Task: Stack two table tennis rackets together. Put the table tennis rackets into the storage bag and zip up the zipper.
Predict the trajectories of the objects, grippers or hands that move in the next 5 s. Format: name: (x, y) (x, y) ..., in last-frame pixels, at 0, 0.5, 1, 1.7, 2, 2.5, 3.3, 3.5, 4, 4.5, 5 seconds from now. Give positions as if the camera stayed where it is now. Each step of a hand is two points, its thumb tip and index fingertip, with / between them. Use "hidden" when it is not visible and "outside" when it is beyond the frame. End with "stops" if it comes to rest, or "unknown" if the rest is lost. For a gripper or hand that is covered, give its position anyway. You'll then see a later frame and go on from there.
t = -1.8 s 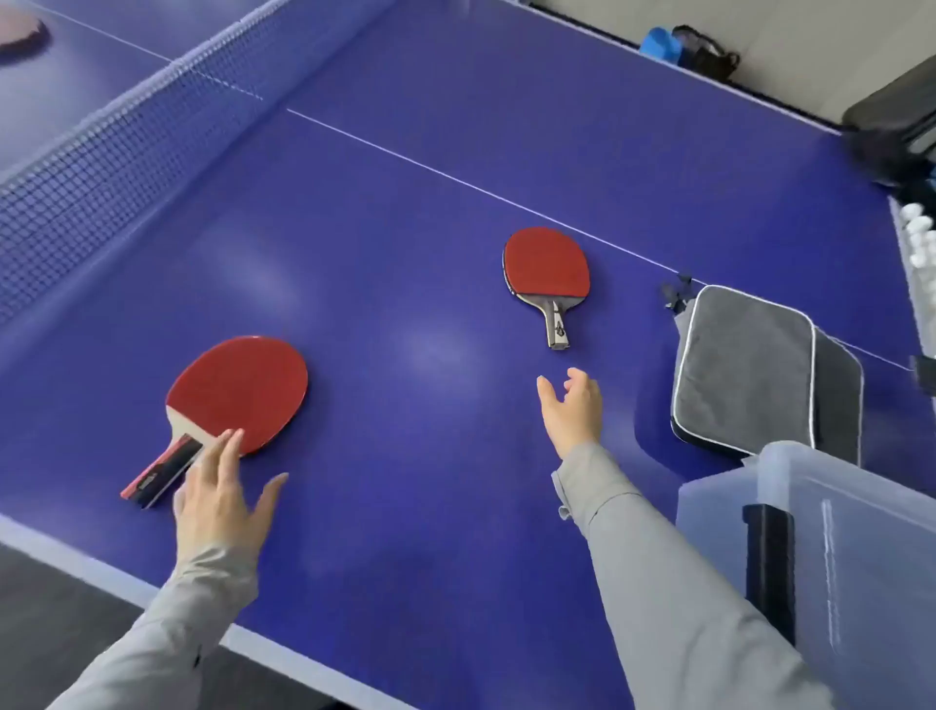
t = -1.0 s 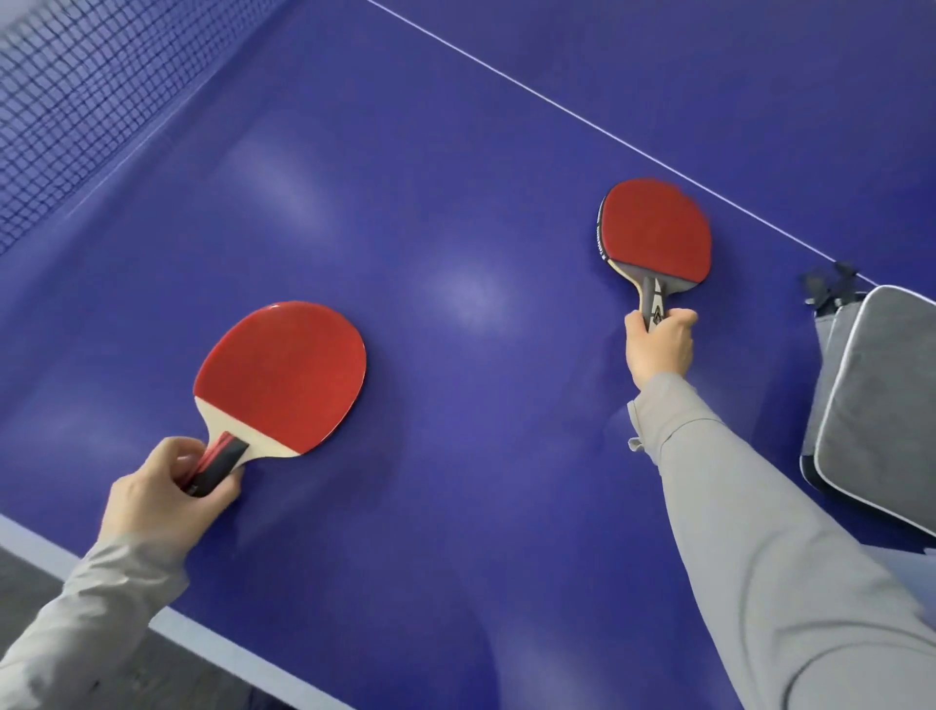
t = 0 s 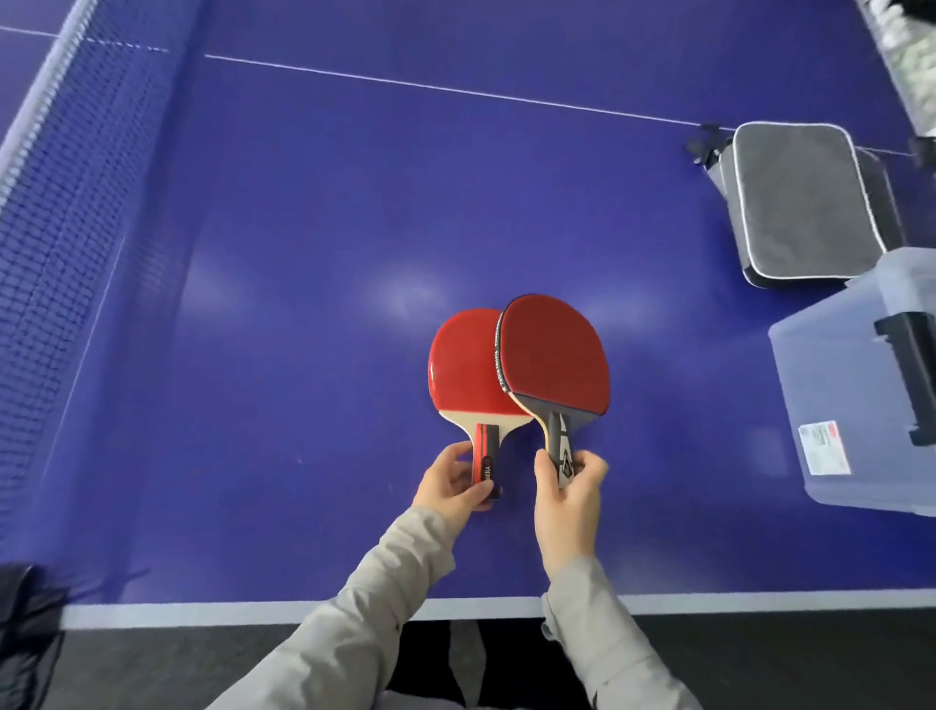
red racket with red and black handle: (468, 372) (440, 375) (437, 379) (324, 364) (126, 396) hidden hidden hidden hidden hidden hidden
red racket with grey handle: (554, 362) (510, 367) (502, 368) (397, 355) (215, 378) (169, 397) stops
left hand: (484, 486)/(479, 450) (491, 484)/(488, 448) (480, 451)/(493, 450) (385, 453)/(387, 448) (208, 480)/(212, 473) (135, 503)/(132, 491) (164, 513)/(104, 497) (246, 526)/(161, 471) (456, 477)/(432, 404) (719, 479)/(686, 393) outside/(927, 349)
right hand: (542, 451)/(564, 458) (490, 458)/(517, 459) (485, 472)/(506, 460) (527, 505)/(548, 452) (524, 505)/(547, 452) (524, 506)/(547, 451) (527, 507)/(547, 450) (523, 510)/(547, 453) (573, 494)/(597, 440) (842, 535)/(871, 475) outside

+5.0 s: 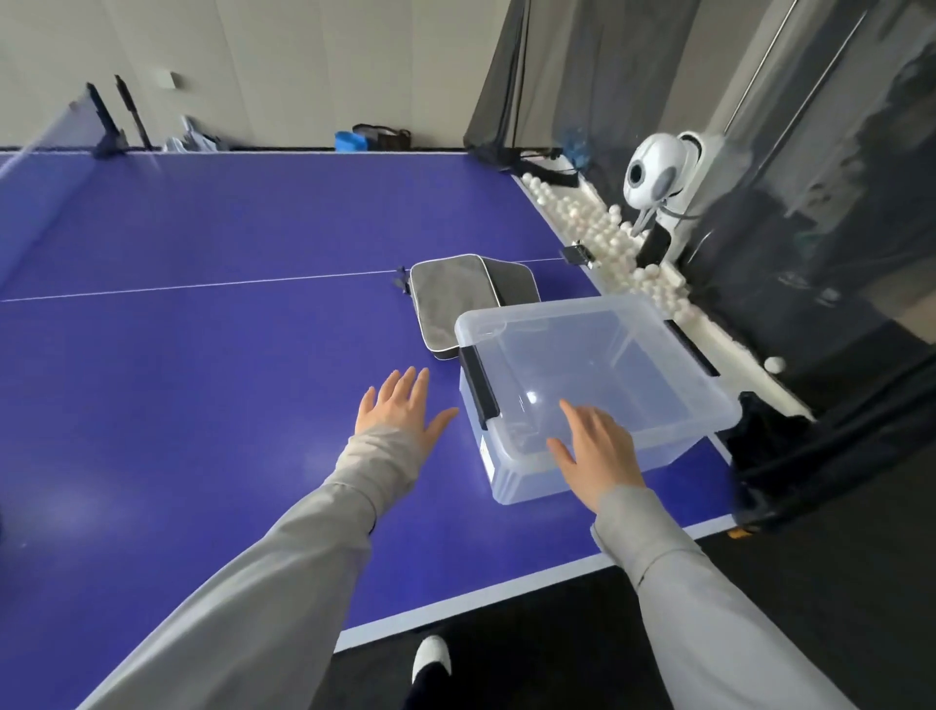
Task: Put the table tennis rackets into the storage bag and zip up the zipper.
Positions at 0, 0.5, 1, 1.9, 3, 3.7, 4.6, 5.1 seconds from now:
grey zippered racket bag: (450, 299) (450, 299) (450, 299) (461, 238) (196, 413) (84, 501) (77, 464) (65, 433)
left hand: (451, 405)/(420, 362) (487, 317)/(460, 311) (484, 313)/(462, 329) (472, 309)/(458, 324) (175, 406)/(141, 377) (81, 489)/(65, 442) (3, 430)/outside outside
right hand: (553, 435)/(565, 398) (550, 329)/(558, 307) (498, 285)/(513, 289) (483, 228)/(497, 224) (209, 318)/(208, 304) (126, 394)/(128, 392) (213, 399)/(200, 399) (220, 464)/(209, 463)

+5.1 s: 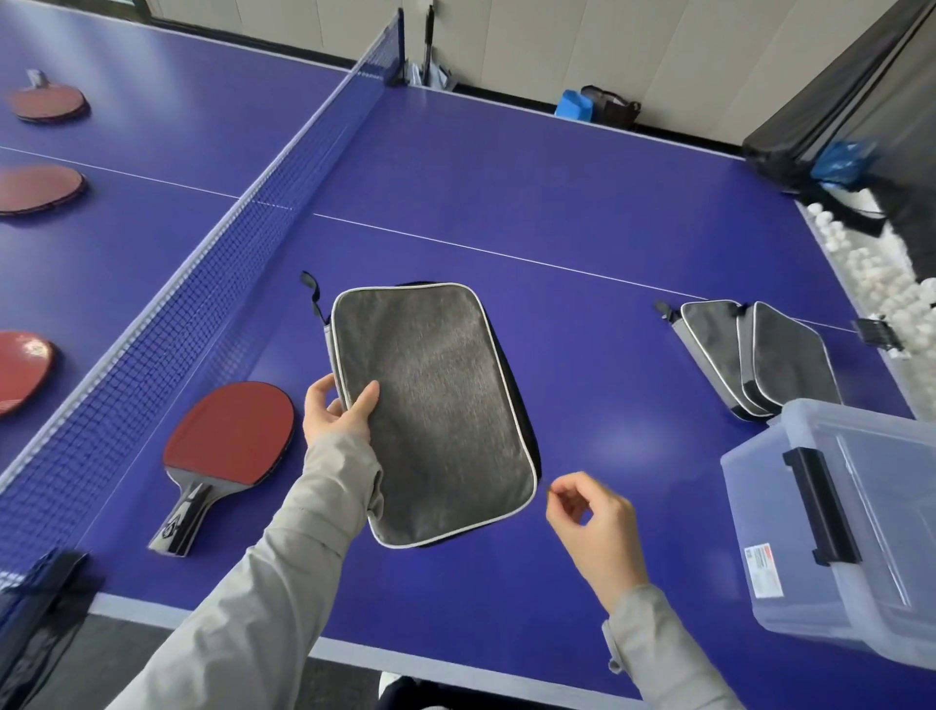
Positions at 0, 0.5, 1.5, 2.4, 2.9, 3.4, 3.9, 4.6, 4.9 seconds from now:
grey zippered racket bag: (431, 413) (429, 407) (485, 451) (498, 455) (490, 476) (482, 503) (475, 508) stops
left hand: (374, 379)/(343, 373) (369, 397)/(341, 408) (430, 420)/(420, 414) (508, 459)/(493, 419) (379, 484)/(376, 456) (343, 530)/(351, 495) (341, 533)/(331, 496) (245, 526)/(192, 492) (221, 519)/(175, 506)
right hand: (554, 499)/(554, 500) (501, 529)/(504, 536) (565, 465)/(546, 454) (512, 497)/(504, 480) (605, 523)/(608, 488) (603, 570)/(608, 544) (590, 577)/(601, 558) (589, 584)/(610, 566) (586, 589)/(614, 571)

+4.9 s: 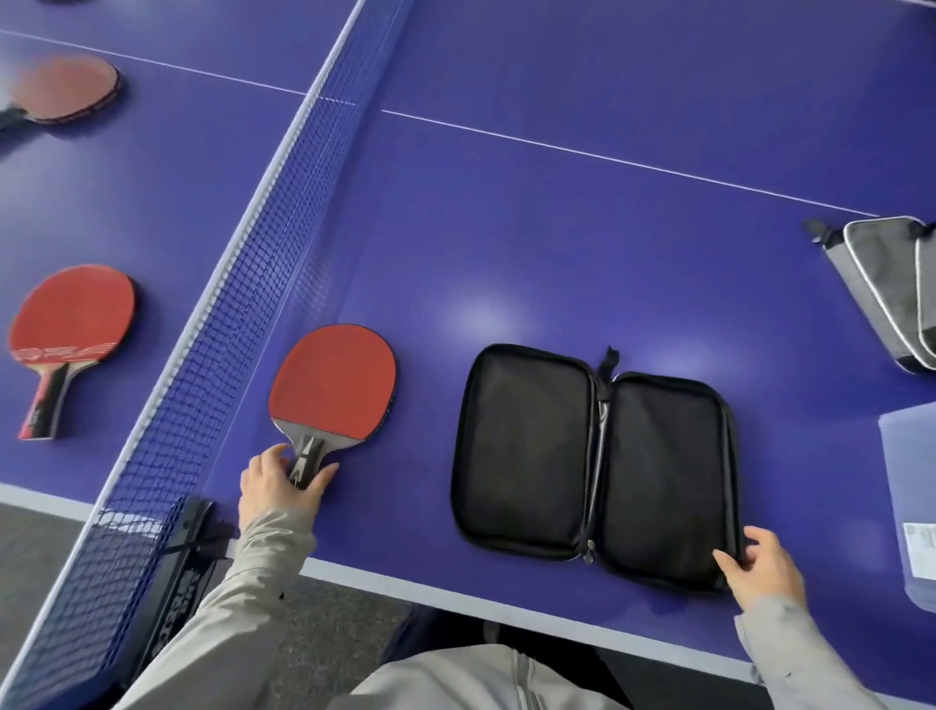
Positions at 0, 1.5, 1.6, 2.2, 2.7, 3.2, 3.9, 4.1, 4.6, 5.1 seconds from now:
red racket with grey handle: (331, 389) (656, 421) (666, 433) (660, 441) (671, 447) (671, 447) hidden hidden hidden hidden
grey zippered racket bag: (597, 466) (597, 466) (597, 466) (597, 466) (597, 466) (630, 472) (689, 481) (674, 481) (680, 484) (701, 452)
left hand: (333, 471)/(286, 456) (659, 506)/(635, 509) (668, 515)/(645, 518) (676, 524)/(646, 523) (558, 500)/(513, 483) (503, 530)/(501, 490) (656, 498)/(615, 460) (642, 462)/(587, 437) (674, 467)/(635, 449) (682, 441)/(618, 426)
right hand: (718, 556)/(747, 538) (720, 554)/(735, 504) (721, 555)/(734, 504) (720, 557)/(731, 510) (728, 559)/(735, 512) (730, 555)/(739, 509) (744, 490)/(755, 489) (734, 492)/(746, 482) (751, 496)/(745, 468) (817, 562)/(832, 558)

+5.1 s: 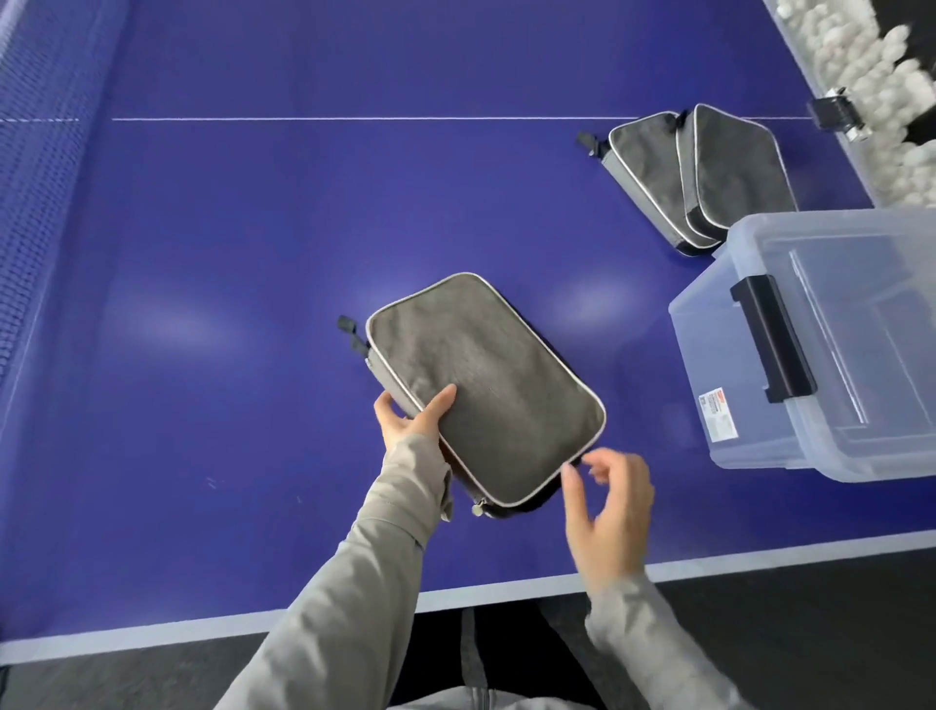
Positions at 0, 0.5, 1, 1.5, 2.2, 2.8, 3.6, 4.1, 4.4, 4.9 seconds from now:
grey zippered racket bag: (484, 389) (430, 370) (419, 382) (412, 389) (388, 470) (423, 487) (172, 495) (78, 484) (101, 488) (105, 486)
left hand: (452, 385)/(403, 387) (416, 373)/(363, 396) (387, 381)/(338, 390) (378, 396)/(337, 357) (365, 465)/(359, 375) (417, 466)/(421, 380) (127, 485)/(105, 438) (43, 475)/(39, 444) (60, 480)/(54, 458) (65, 477)/(21, 452)
right hand: (571, 464)/(586, 455) (503, 474)/(507, 481) (562, 423)/(569, 432) (539, 385)/(541, 388) (530, 338)/(533, 337) (491, 344)/(488, 348) (438, 468)/(455, 409) (392, 479)/(427, 418) (393, 486)/(427, 422) (392, 487)/(427, 423)

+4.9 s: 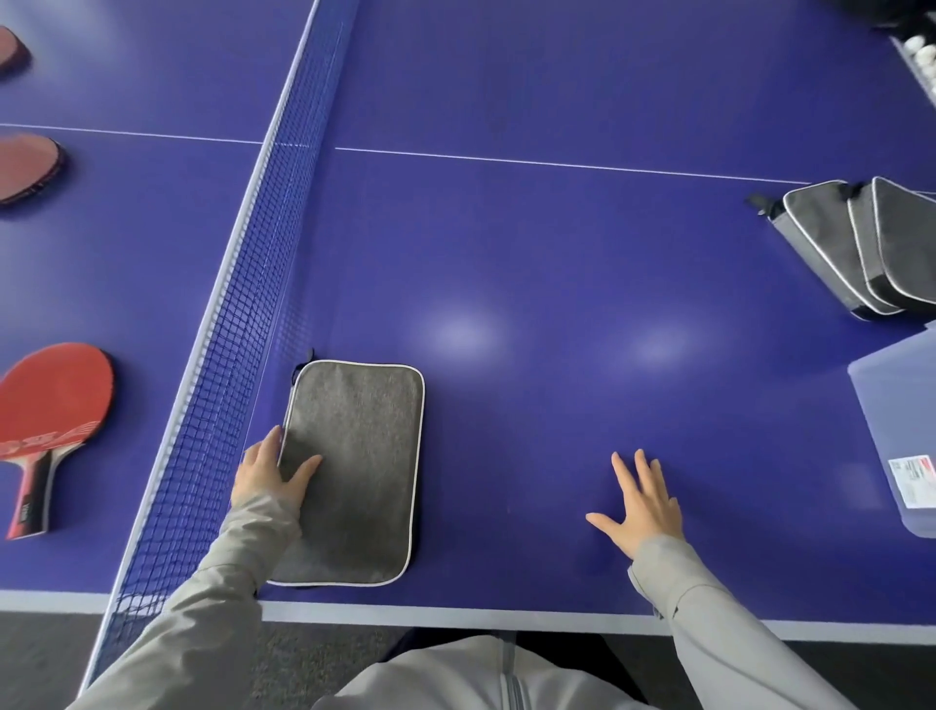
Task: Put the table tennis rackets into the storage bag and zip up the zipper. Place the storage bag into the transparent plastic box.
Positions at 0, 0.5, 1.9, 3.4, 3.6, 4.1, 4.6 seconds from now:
grey zippered racket bag: (348, 471) (365, 404) stops
left hand: (318, 459)/(278, 431) (418, 458)/(377, 408) outside outside outside outside outside
right hand: (587, 508)/(619, 452) (603, 509)/(638, 456) outside outside outside outside outside

